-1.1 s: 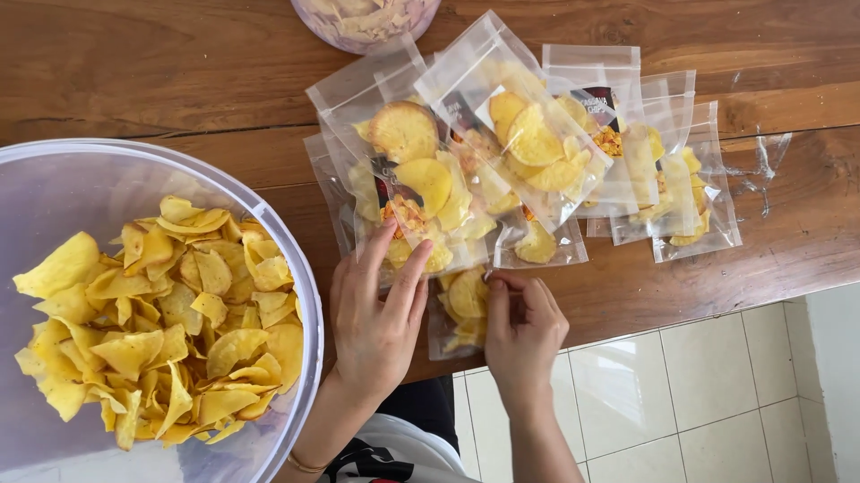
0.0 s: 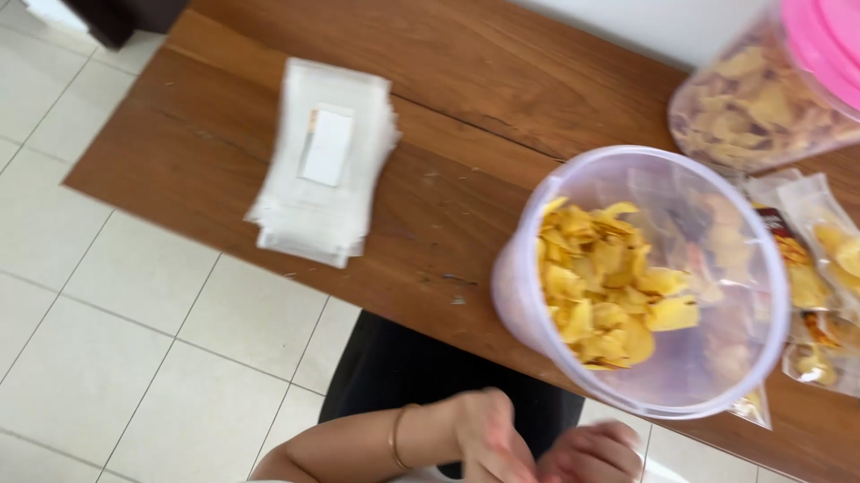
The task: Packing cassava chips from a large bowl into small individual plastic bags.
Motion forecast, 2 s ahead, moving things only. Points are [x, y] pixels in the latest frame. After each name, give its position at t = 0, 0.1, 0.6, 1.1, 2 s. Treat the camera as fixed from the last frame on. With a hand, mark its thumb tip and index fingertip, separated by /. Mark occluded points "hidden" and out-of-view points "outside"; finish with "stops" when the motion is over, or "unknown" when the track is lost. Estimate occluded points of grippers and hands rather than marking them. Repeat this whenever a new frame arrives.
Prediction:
left hand: [524, 469]/[527, 469] [450, 378]/[396, 365] [290, 193]/[251, 159] [279, 202]/[252, 170] [285, 197]/[280, 181]
right hand: [530, 459]/[540, 448] [470, 423]/[476, 413] [324, 166]/[367, 189] [335, 170]/[364, 192] [353, 151]/[354, 136]

